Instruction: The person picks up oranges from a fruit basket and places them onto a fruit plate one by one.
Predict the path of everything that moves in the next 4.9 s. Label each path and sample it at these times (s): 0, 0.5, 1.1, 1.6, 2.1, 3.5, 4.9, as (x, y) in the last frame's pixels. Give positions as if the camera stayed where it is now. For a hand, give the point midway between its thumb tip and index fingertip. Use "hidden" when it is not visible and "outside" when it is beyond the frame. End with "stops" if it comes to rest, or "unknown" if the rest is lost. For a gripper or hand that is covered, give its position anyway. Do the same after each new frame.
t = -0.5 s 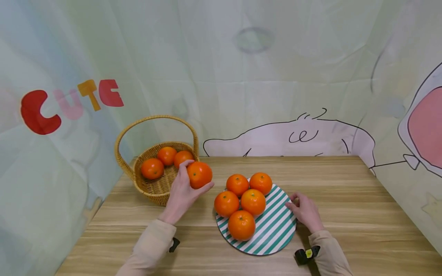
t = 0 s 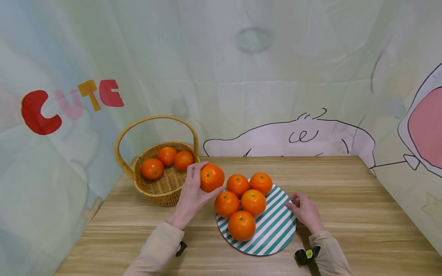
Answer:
orange: (211, 178) (221, 181) (232, 187) (245, 192) (257, 201) (271, 224) (271, 227)
left hand: (209, 175) (218, 178) (229, 184) (241, 190) (252, 199) (266, 222) (265, 226)

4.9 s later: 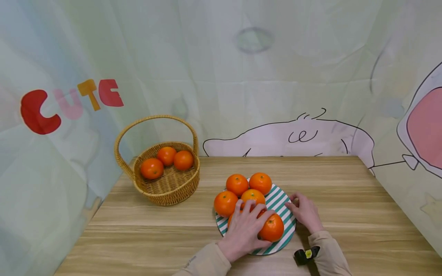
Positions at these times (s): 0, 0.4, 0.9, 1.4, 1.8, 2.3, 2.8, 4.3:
left hand: (265, 226) (264, 224) (264, 223) (263, 223) (263, 221) (244, 198) (191, 167) (182, 158)

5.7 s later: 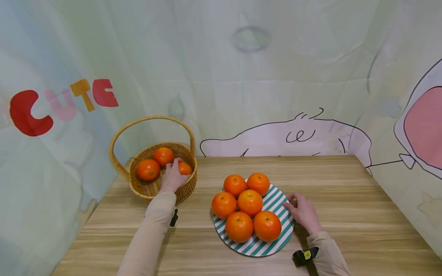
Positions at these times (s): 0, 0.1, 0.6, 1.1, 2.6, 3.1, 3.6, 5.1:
orange: (182, 169) (182, 169) (179, 168) (180, 163) (224, 168) (233, 170) (242, 168) (272, 182)
left hand: (178, 166) (178, 167) (178, 165) (178, 159) (220, 166) (229, 167) (238, 166) (267, 179)

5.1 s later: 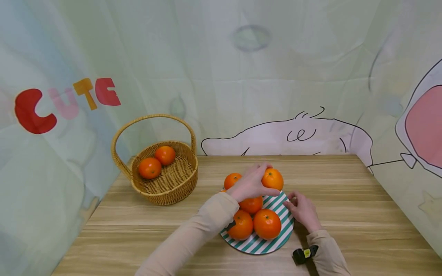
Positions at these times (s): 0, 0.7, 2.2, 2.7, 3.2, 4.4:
orange: (272, 181) (275, 187) (277, 196) (277, 198) stops
left hand: (267, 178) (270, 185) (272, 193) (272, 197) stops

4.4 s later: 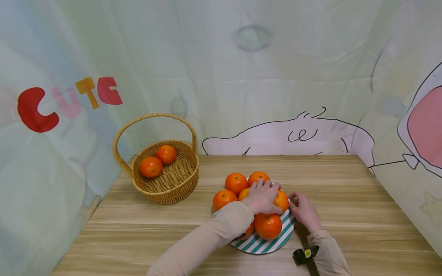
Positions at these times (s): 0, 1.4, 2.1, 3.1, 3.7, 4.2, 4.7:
orange: (151, 167) (151, 167) (151, 167) (154, 169) (159, 174) (159, 174) (159, 168)
left hand: (272, 198) (153, 166) (154, 166) (155, 170) (155, 172) (156, 171) (155, 166)

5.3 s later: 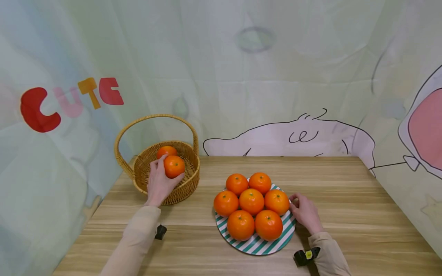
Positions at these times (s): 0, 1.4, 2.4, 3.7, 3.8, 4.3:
orange: (173, 166) (202, 172) (216, 176) (234, 181) stops
left hand: (169, 164) (196, 169) (210, 172) (228, 176) stops

